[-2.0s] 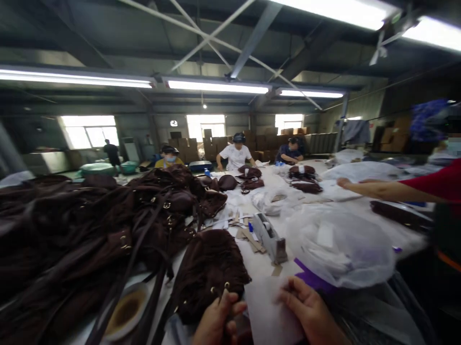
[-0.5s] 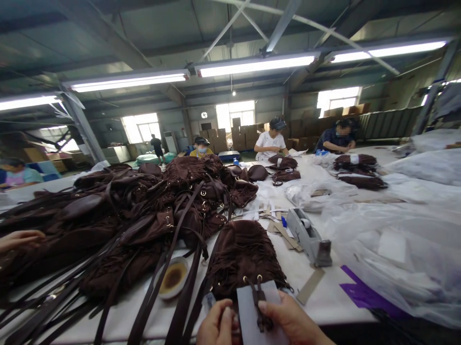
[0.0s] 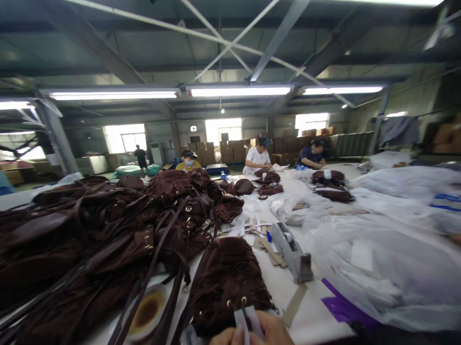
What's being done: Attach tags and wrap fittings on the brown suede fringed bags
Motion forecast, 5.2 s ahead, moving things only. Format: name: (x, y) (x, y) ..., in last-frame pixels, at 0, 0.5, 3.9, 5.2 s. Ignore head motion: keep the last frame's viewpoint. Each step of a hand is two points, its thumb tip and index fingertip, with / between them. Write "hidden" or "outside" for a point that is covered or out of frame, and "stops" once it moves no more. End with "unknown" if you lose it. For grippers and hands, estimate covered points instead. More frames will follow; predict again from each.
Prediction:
white translucent wrapping paper: (248, 324) (246, 329) (244, 334) (239, 337)
right hand: (246, 333)/(246, 339) (249, 332)/(246, 342) (314, 268)/(316, 274) (241, 320)/(248, 334)

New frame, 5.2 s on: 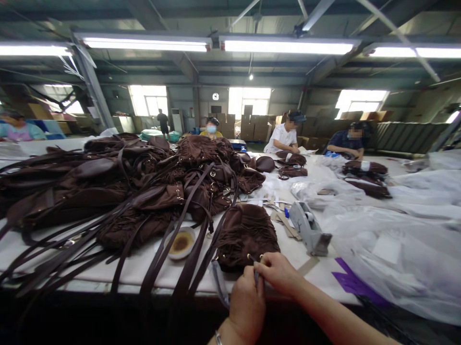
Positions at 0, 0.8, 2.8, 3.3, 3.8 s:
right hand: (259, 266)/(264, 276) (267, 272)/(270, 278) (321, 215)/(324, 223) (329, 236)/(327, 241) (319, 252)/(320, 261)

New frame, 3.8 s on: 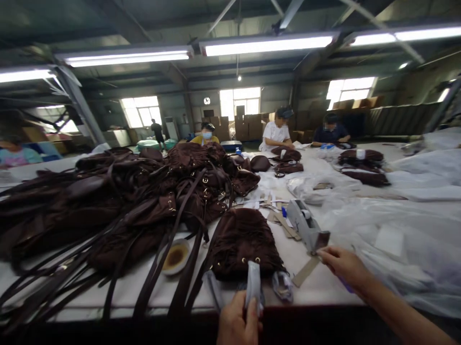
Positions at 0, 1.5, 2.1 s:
left hand: (254, 296)/(259, 309) (249, 300)/(254, 301) (252, 294)/(259, 309)
right hand: (316, 252)/(318, 261) (255, 296)/(259, 294) (258, 293)/(263, 306)

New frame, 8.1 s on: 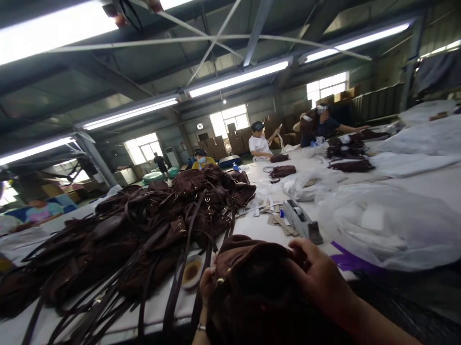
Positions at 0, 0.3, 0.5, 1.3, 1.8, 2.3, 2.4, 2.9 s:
brown suede fringed bag: (256, 290) (266, 286) (268, 282) (255, 256) (264, 262) (254, 261) (254, 260) (261, 253)
right hand: (283, 255)/(287, 249) (289, 247)/(284, 243) (278, 239)/(274, 234) (269, 224)/(266, 225) (282, 258)/(276, 253) (285, 254)/(278, 239) (285, 248)/(280, 237) (283, 239)/(277, 231)

